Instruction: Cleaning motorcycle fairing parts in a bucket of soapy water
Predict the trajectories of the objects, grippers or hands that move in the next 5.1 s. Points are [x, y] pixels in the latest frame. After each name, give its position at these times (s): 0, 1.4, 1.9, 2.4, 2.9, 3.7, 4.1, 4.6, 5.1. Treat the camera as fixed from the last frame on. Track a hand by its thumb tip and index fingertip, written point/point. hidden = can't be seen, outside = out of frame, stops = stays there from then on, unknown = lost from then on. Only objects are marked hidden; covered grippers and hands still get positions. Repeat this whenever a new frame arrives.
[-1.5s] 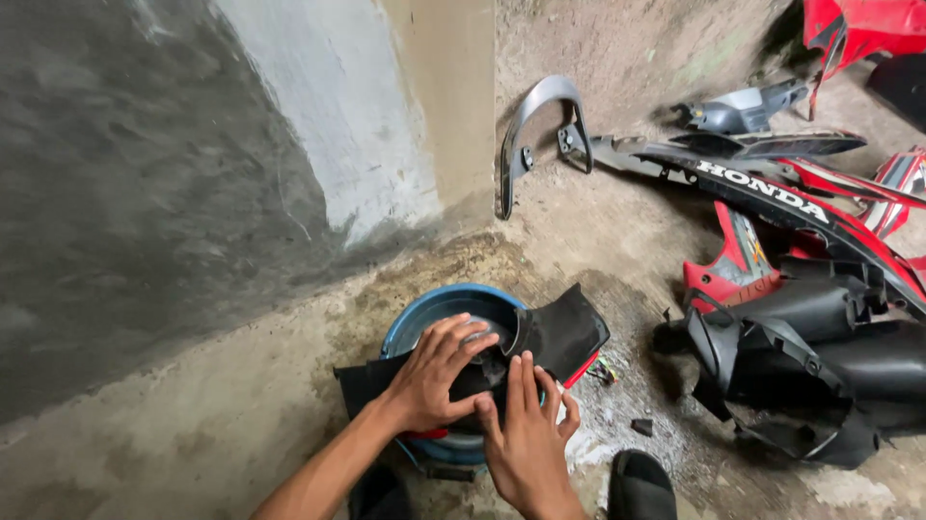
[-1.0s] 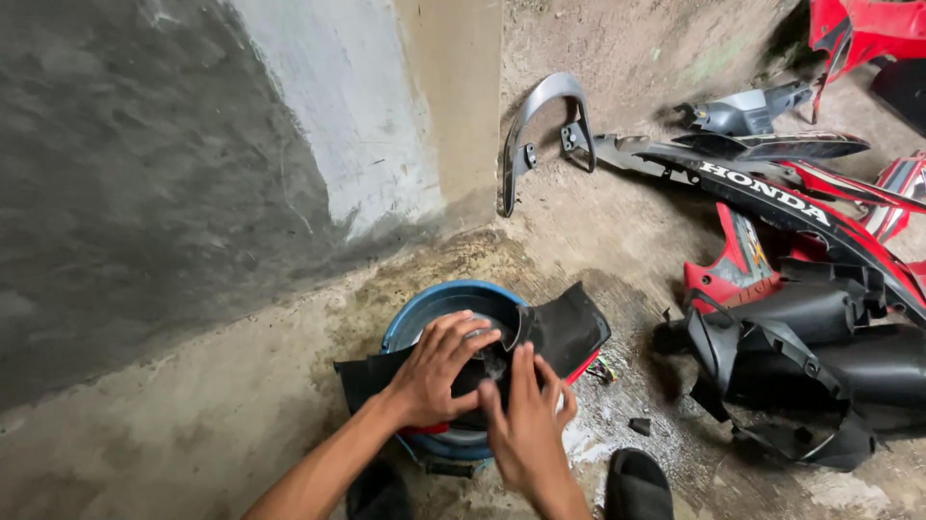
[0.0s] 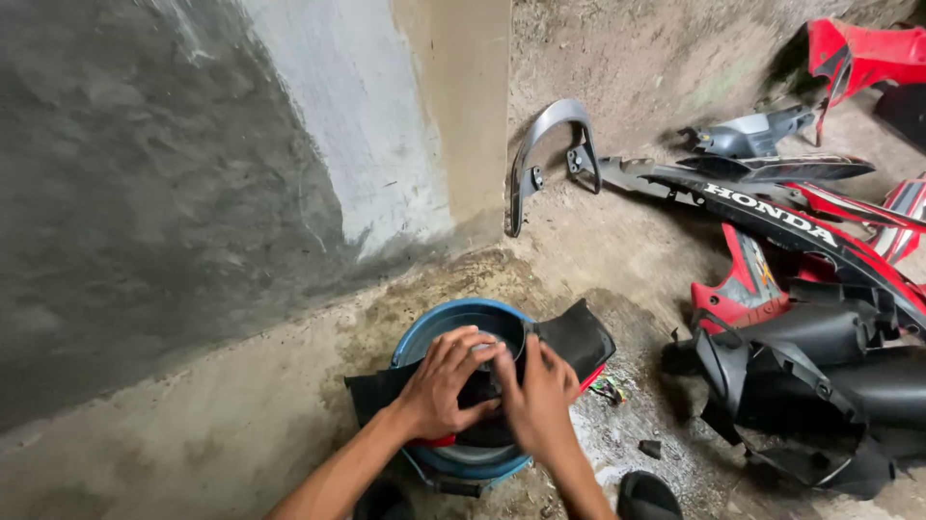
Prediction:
left hand: [499, 403]/[502, 350] [500, 404]/[502, 348] [494, 402]/[496, 349] [494, 402]/[495, 352] [495, 401]/[503, 345] [494, 396]/[502, 342] [495, 396]/[500, 340] stops
right hand: [500, 357]/[515, 346] [494, 358]/[527, 333] [495, 352]/[530, 328] [498, 338]/[519, 332] [511, 370]/[530, 346] [499, 379]/[524, 351] [497, 387]/[519, 352] [487, 384]/[511, 348] [493, 363]/[524, 334]

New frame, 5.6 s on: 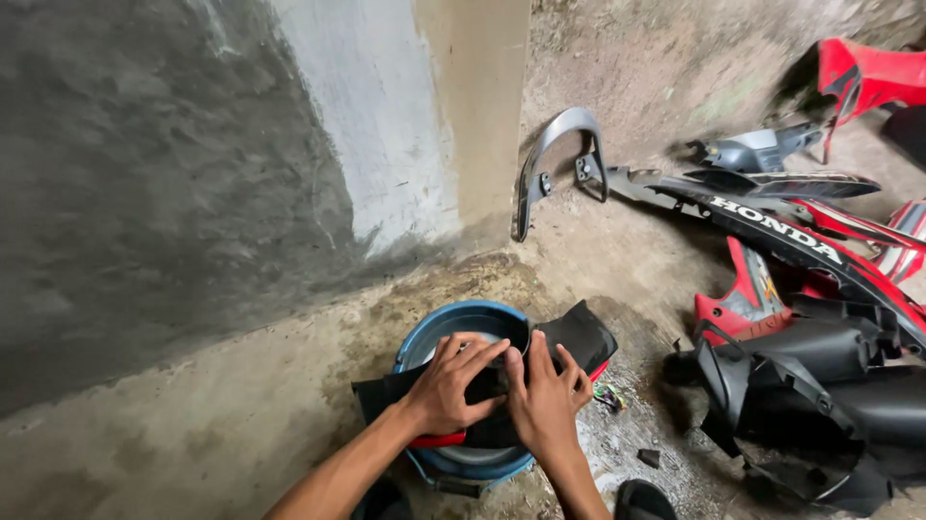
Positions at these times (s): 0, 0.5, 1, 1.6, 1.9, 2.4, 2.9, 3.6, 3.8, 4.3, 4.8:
black and red plastic fairing panel: [489, 383] [489, 377] [490, 381] [492, 394] [494, 399] [493, 388] [495, 387] [502, 407] [496, 387] [497, 383] [489, 384]
left hand: [502, 399]/[505, 342] [491, 390]/[500, 337] [497, 400]/[505, 347] [512, 416]/[508, 362] [511, 426]/[516, 380] [513, 408]/[511, 353] [505, 404]/[512, 356] [492, 427]/[511, 367] [492, 406]/[500, 348] [490, 400]/[506, 350] [485, 399]/[495, 351]
right hand: [510, 356]/[530, 334] [488, 380]/[510, 354] [494, 398]/[519, 365] [509, 366]/[534, 340] [516, 386]/[543, 355] [509, 393]/[534, 356] [493, 400]/[534, 360] [488, 435]/[532, 388] [493, 413]/[520, 366] [504, 406]/[524, 364] [478, 411]/[510, 375]

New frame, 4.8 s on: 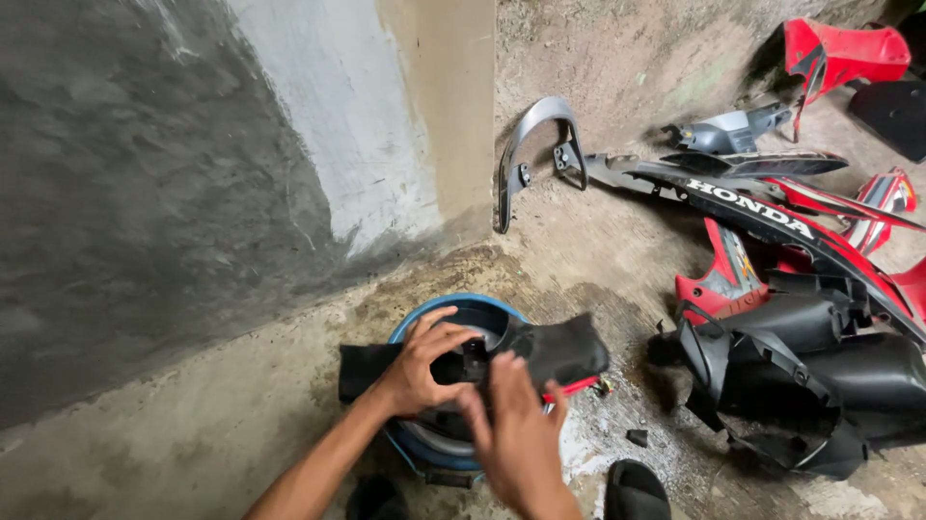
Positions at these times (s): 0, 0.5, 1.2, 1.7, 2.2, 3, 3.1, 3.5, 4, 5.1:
left hand: [472, 385]/[479, 337] [471, 377]/[484, 336] [461, 378]/[471, 331] [474, 401]/[473, 356] [470, 395]/[471, 351] [461, 394]/[471, 348] [466, 394]/[471, 350] [461, 410]/[472, 361] [460, 406]/[474, 357] [481, 401]/[474, 351]
right hand: [465, 397]/[495, 360] [468, 407]/[491, 360] [481, 401]/[490, 361] [466, 403]/[506, 365] [465, 398]/[496, 365] [475, 390]/[501, 358] [482, 396]/[514, 355] [490, 366]/[520, 346] [507, 350]/[508, 350] [491, 379]/[521, 352]

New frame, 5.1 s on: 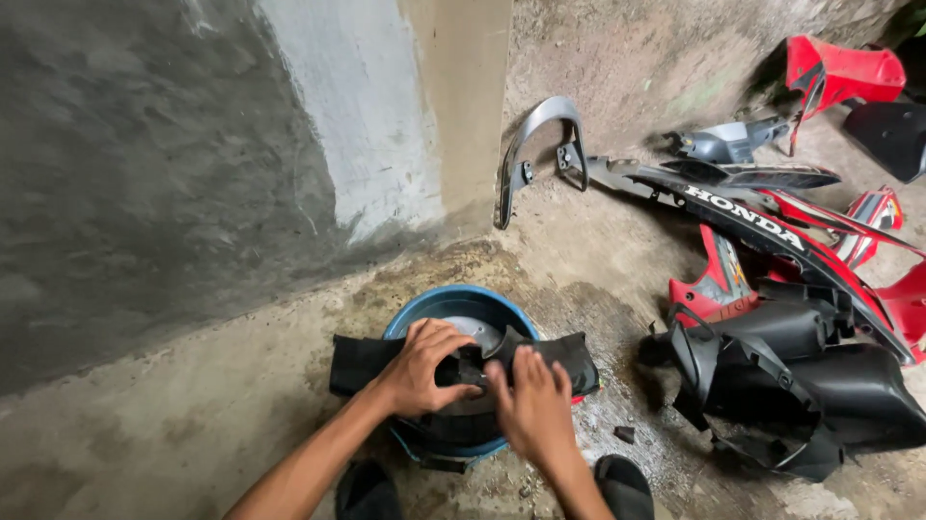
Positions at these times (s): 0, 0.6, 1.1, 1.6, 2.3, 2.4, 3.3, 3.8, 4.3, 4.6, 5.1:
right hand: [491, 373]/[519, 350] [476, 405]/[503, 372] [468, 388]/[503, 356] [473, 362]/[500, 346] [490, 363]/[507, 340] [484, 369]/[514, 345] [479, 397]/[509, 365] [487, 389]/[517, 360] [494, 372]/[517, 348] [491, 402]/[517, 365] [508, 400]/[522, 363]

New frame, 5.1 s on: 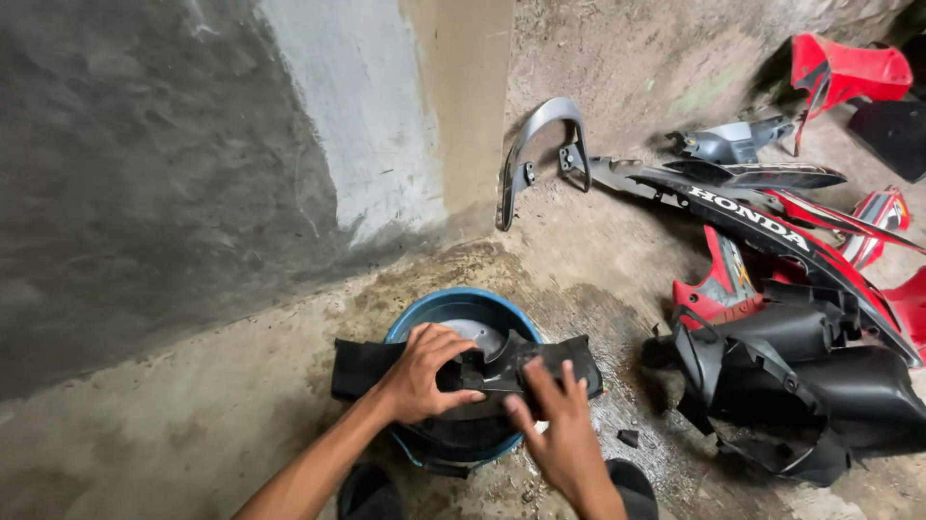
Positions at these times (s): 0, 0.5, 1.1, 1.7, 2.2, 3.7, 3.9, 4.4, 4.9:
left hand: [481, 398]/[476, 348] [483, 400]/[477, 350] [470, 366]/[476, 353] stops
right hand: [510, 405]/[524, 367] [501, 411]/[517, 375] [479, 412]/[480, 387] [513, 395]/[512, 385] [524, 388]/[523, 382] [508, 383]/[505, 377] [491, 397]/[487, 387] [497, 390]/[490, 383] [510, 387]/[504, 378]

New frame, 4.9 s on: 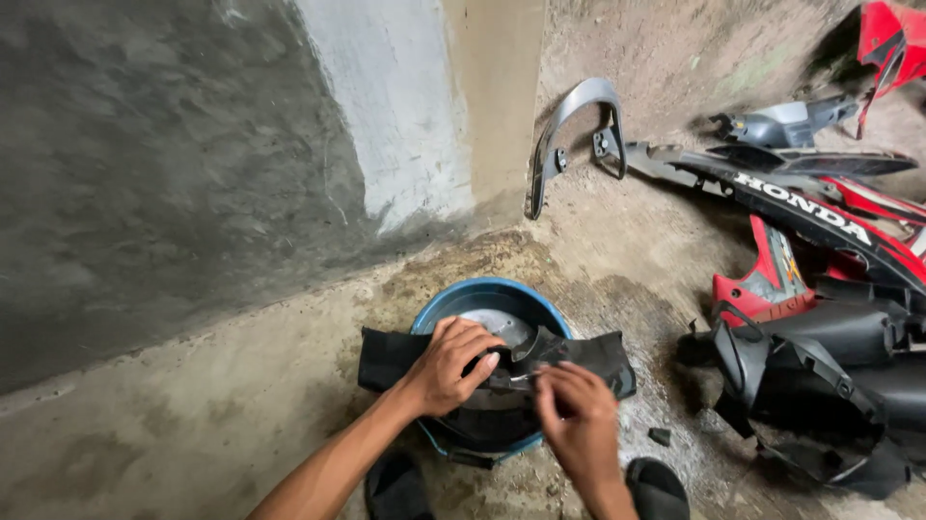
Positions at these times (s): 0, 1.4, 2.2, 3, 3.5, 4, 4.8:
right hand: [538, 383]/[532, 374] [521, 396]/[520, 378] [559, 372]/[555, 363] [504, 397]/[503, 382] [557, 403]/[535, 378] [545, 398]/[534, 370] [545, 396]/[528, 375]

